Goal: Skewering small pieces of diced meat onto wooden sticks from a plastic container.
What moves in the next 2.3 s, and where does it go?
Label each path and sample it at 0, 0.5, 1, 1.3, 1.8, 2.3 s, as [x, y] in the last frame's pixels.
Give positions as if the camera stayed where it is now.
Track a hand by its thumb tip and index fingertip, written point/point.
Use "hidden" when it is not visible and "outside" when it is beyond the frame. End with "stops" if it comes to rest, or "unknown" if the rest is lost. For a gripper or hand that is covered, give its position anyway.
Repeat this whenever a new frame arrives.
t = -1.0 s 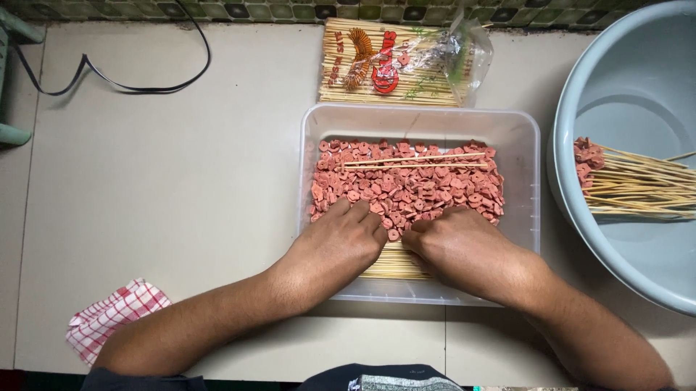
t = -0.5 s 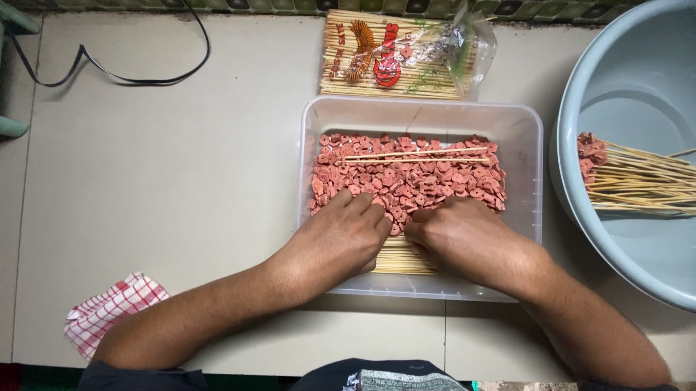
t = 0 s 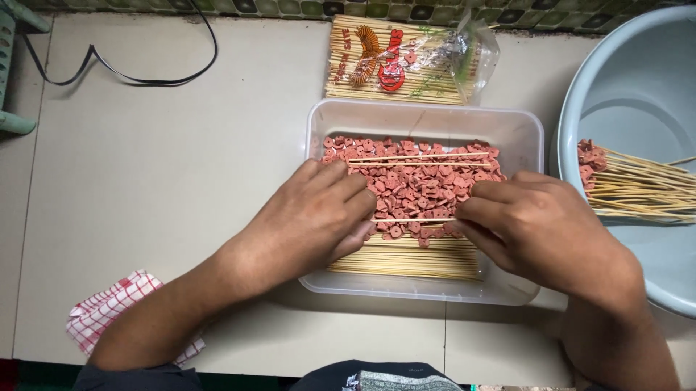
thin wooden skewer: [422, 220] [438, 212] [447, 219] [464, 226] [496, 220] [498, 220]
left hand: [367, 217]/[361, 205] [351, 209]/[347, 198] [357, 205]/[355, 196] [369, 211]/[367, 202] [356, 213]/[355, 189] [349, 215]/[354, 199]
right hand: [461, 221]/[467, 216] [482, 220]/[485, 212] [457, 220]/[461, 218] [416, 224]/[425, 216] [443, 216]/[443, 207] [444, 215]/[445, 207]

